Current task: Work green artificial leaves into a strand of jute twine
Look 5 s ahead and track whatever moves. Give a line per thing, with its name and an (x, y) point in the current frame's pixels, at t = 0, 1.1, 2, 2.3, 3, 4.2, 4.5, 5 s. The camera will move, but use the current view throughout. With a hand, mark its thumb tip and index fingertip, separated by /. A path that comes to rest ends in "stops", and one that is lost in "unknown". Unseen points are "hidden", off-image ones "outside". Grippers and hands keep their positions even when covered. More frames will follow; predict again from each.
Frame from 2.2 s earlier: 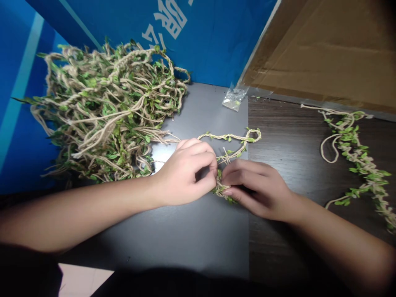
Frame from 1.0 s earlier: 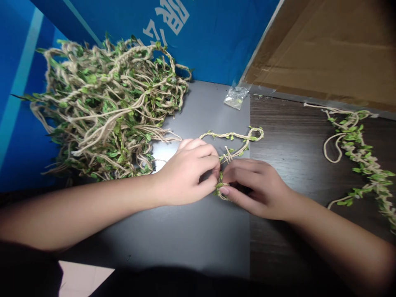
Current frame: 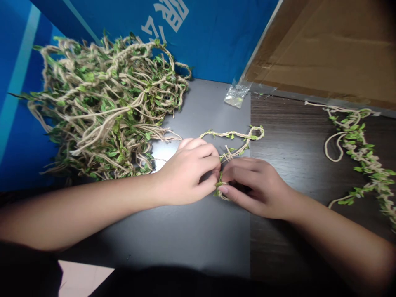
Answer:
right hand: (223, 191)/(225, 189) (221, 191)/(223, 190) (222, 189)/(224, 189) (225, 187)/(227, 189) (236, 172)/(222, 168) (225, 177)/(226, 172) (224, 176)/(225, 171) (227, 172)/(222, 170)

